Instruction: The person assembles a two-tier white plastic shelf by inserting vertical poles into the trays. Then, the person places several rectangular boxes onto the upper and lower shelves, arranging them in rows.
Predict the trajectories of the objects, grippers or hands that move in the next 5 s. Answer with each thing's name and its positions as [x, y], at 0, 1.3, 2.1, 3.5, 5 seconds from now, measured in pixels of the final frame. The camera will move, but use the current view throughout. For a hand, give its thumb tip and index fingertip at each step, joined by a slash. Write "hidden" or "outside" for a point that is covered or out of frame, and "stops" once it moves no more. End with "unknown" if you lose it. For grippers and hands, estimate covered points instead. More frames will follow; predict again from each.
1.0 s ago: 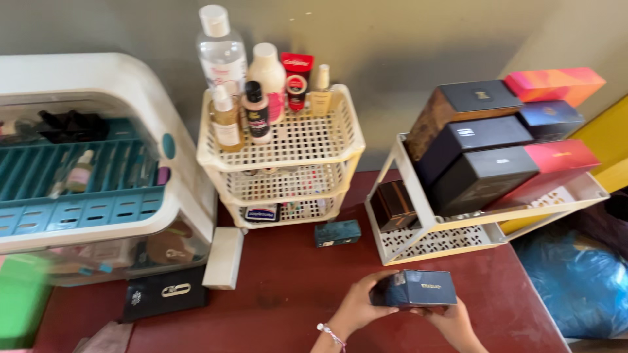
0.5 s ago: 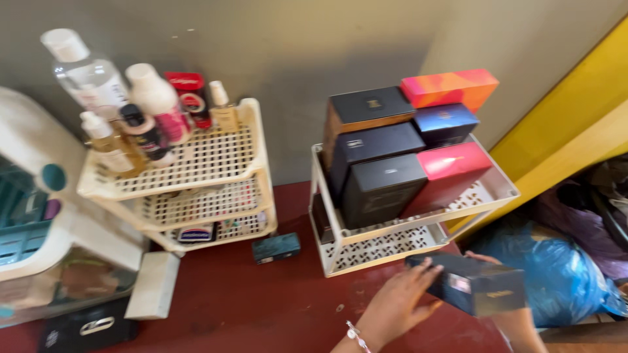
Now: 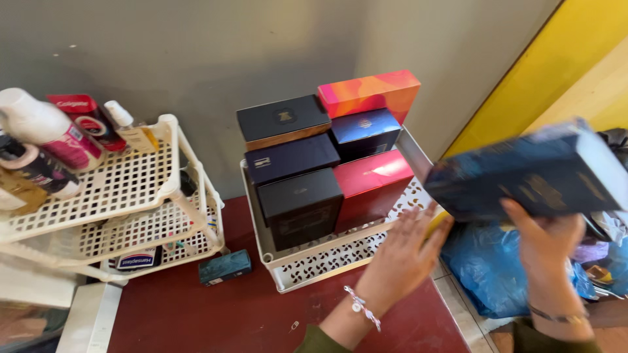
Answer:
dark blue Island perfume box: [525, 178] [421, 123] stops
white perfume box: [90, 319] [90, 319] [90, 319] [90, 319] [171, 306]
left hand: [434, 247]/[448, 218] [404, 228]/[413, 207] [281, 229]/[265, 208] [104, 348]/[56, 342] outside/[78, 336]
right hand: [508, 203]/[535, 190] [420, 155]/[421, 132] [437, 179]/[435, 156] [196, 322]/[193, 302] [174, 338]/[187, 291]

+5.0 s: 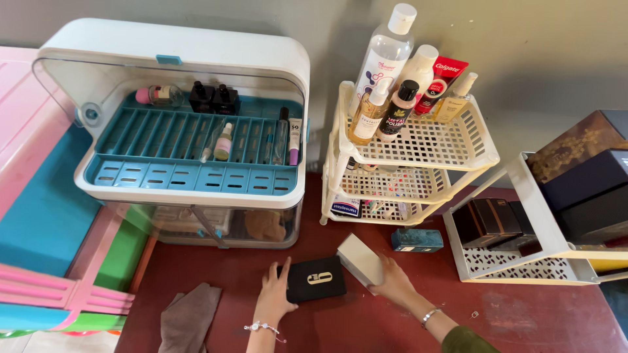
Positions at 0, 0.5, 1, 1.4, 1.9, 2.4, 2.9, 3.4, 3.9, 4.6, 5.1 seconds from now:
black 9pm perfume box: [316, 279] [347, 275] [492, 264] [587, 266] outside outside outside outside outside outside outside
white perfume box: [360, 260] [399, 257] [590, 297] outside outside outside outside outside outside outside outside
left hand: [296, 309]/[290, 257] [339, 305]/[302, 251] [459, 308]/[425, 222] [554, 306]/[514, 218] outside/[582, 192] outside outside outside outside outside outside
right hand: [369, 289]/[379, 253] [411, 280]/[407, 259] [586, 347]/[579, 298] outside outside outside outside outside outside outside outside

